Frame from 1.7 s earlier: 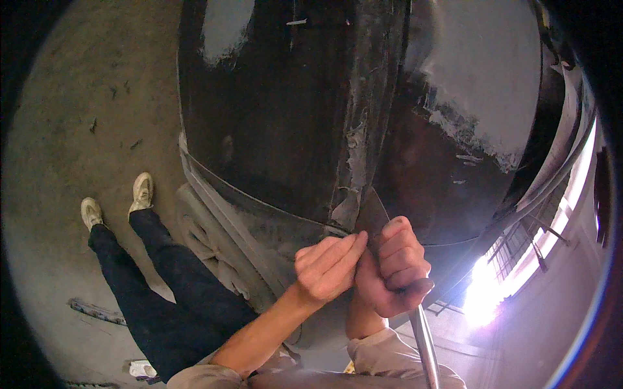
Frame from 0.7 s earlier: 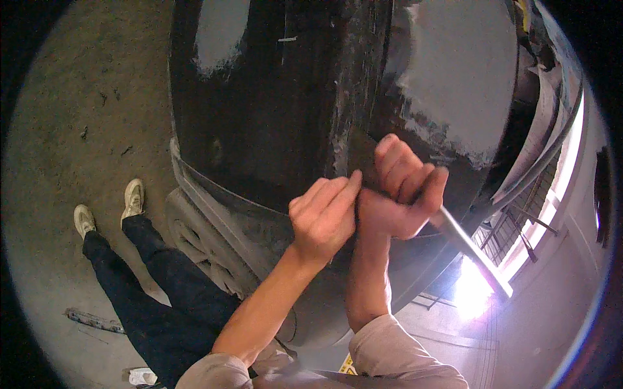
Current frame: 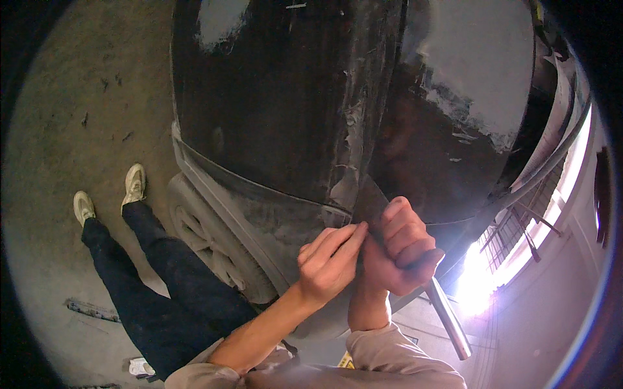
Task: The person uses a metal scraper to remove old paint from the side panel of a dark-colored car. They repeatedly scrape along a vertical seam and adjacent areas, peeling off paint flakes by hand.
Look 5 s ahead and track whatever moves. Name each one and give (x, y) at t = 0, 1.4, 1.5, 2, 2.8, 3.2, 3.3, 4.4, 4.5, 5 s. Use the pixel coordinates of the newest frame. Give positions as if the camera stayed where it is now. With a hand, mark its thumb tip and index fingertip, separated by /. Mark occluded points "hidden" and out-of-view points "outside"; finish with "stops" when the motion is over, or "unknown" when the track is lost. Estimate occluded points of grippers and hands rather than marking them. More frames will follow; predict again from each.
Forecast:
metal scraper with steel handle: (413, 261) (455, 228) (457, 238) (405, 268) (399, 229) (429, 198) (428, 199) (422, 213) (426, 207) (461, 206)
gray strip of peeling paint: (346, 180) (343, 165) (344, 165) (344, 176) (344, 176) (344, 176) (344, 176) (343, 165) (342, 167) (341, 153)
left hand: (350, 242)/(360, 224) (344, 169)/(337, 162) (343, 167)/(336, 161) (347, 235)/(345, 237) (349, 197)/(358, 207) (347, 171)/(347, 189) (336, 153)/(327, 160) (337, 168)/(332, 163) (335, 171)/(330, 165) (339, 158)/(337, 148)
right hand: (439, 254)/(398, 262) (482, 211)/(432, 224) (488, 230)/(438, 241) (403, 244)/(389, 261) (405, 216)/(388, 233) (446, 173)/(401, 197) (441, 166)/(398, 193) (445, 187)/(397, 208) (454, 178)/(405, 204) (496, 198)/(448, 217)

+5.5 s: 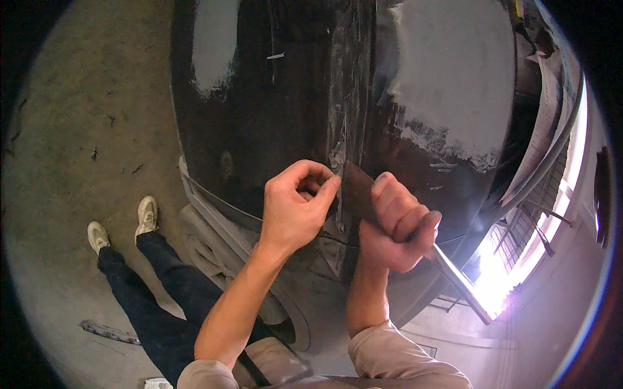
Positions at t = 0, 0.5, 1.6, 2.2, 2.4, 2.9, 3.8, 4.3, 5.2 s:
metal scraper with steel handle: (417, 233) (426, 200) (427, 229) (437, 211) (435, 221) (463, 249) (437, 209) (454, 263) (426, 279)
gray strip of peeling paint: (338, 173) (337, 178) (336, 186) (336, 188) (336, 195) (344, 167) (330, 194) (337, 203) (338, 210)
left hand: (335, 181)/(329, 178) (332, 186)/(326, 183) (328, 188)/(319, 185) (325, 191)/(318, 187) (324, 198)/(317, 195) (351, 164)/(339, 145) (318, 200)/(312, 196) (337, 198)/(314, 195) (276, 208)/(268, 204)
right hand: (437, 218)/(398, 240) (446, 171)/(409, 202) (443, 203)/(410, 230) (441, 181)/(416, 213) (433, 191)/(417, 215) (492, 233)/(449, 254) (441, 173)/(413, 210) (478, 244)/(440, 267) (443, 256)/(409, 277)

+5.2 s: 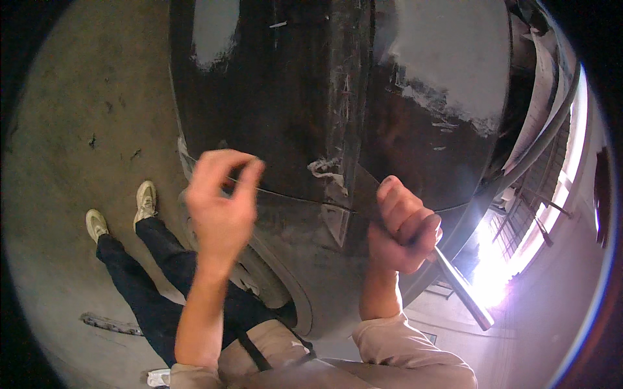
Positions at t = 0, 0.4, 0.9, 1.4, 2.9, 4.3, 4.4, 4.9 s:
metal scraper with steel handle: (420, 241) (422, 247) (391, 259) (390, 242) (415, 251) (411, 247) (412, 234) (411, 242)
gray strip of peeling paint: (328, 173) (314, 173) (311, 173) (313, 172) (324, 165) stops
left hand: (267, 172)/(259, 168) (339, 193)/(325, 192) (327, 201)/(318, 195) (328, 199)/(324, 188) (370, 221)/(377, 229) (369, 221)/(377, 227) (366, 210)/(374, 216) (367, 221)/(376, 227)
right hand: (436, 215)/(402, 240) (444, 232)/(409, 252) (395, 241)/(380, 255) (403, 223)/(378, 240) (373, 222)/(405, 249) (399, 227)/(402, 251) (388, 210)/(400, 239) (409, 230)/(401, 247)

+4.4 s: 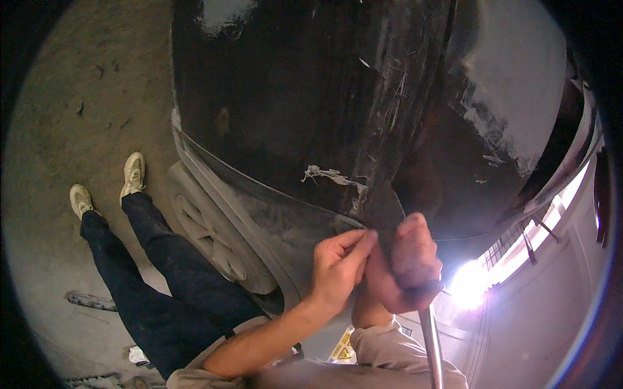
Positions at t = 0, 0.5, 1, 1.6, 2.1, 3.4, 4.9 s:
metal scraper with steel handle: (417, 282) (413, 286) (427, 288) (423, 282) (430, 257) (452, 273) (416, 294)
gray strip of peeling paint: (334, 177) (334, 177) (334, 177) (333, 184) (329, 181) (286, 204) (63, 129)
left hand: (369, 232)/(377, 240) (369, 243)/(376, 250) (343, 212)/(333, 211) (345, 207)/(337, 203) (340, 207)/(332, 207) (286, 208)/(271, 204) (321, 214)/(320, 209)
right hand: (399, 258)/(402, 278) (416, 280)/(400, 284) (444, 293)/(411, 293) (446, 270)/(409, 277) (444, 238)/(408, 252) (481, 266)/(434, 274) (442, 289)/(405, 295)

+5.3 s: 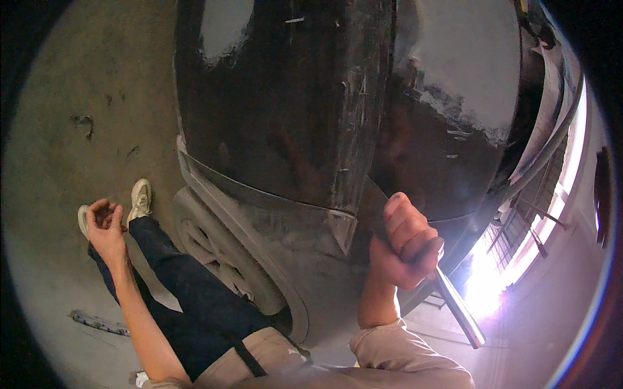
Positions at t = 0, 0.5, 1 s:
metal scraper with steel handle: (422, 258) (415, 229) (463, 255)
left hand: (112, 203)/(108, 204) (215, 199)/(210, 190) (348, 179)/(348, 167)
right hand: (439, 238)/(407, 257) (435, 206)/(400, 226) (495, 248)/(451, 261)

